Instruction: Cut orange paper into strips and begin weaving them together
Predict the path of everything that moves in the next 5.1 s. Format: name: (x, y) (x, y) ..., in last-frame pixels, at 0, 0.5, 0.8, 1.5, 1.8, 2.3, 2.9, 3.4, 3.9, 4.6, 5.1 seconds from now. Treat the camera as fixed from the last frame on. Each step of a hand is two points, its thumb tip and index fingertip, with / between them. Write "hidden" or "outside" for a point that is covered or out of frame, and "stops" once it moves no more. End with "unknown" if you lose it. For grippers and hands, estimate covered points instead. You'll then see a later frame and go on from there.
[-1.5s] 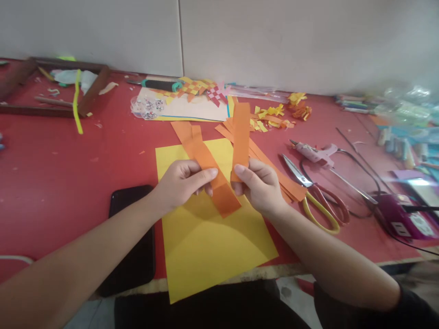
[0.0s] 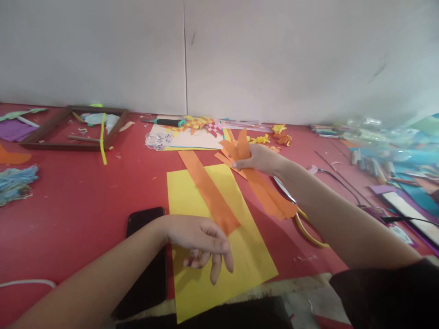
bunch of narrow orange paper strips: (255, 175) (247, 183) stops
wide orange paper strip: (209, 191) (209, 191) (204, 185) (202, 201) (210, 207) (228, 182) (226, 194) (230, 195) (246, 200) (255, 195) (264, 172)
left hand: (235, 247)/(232, 279) (235, 249)/(218, 262) (236, 253)/(216, 254) (237, 250)/(224, 249) (202, 175)/(200, 189) (213, 184)/(202, 171) (206, 170)/(193, 162) (217, 187)/(205, 186) (214, 192)/(214, 187) (221, 195)/(218, 194) (213, 180)/(206, 182)
right hand: (228, 167)/(234, 161) (217, 180)/(223, 171) (202, 200)/(202, 182) (217, 209)/(215, 196) (222, 210)/(224, 204) (255, 181)/(247, 178) (260, 188)/(253, 188) (246, 185)/(238, 179) (217, 207)/(218, 194) (226, 197)/(221, 199) (218, 203)/(218, 202)

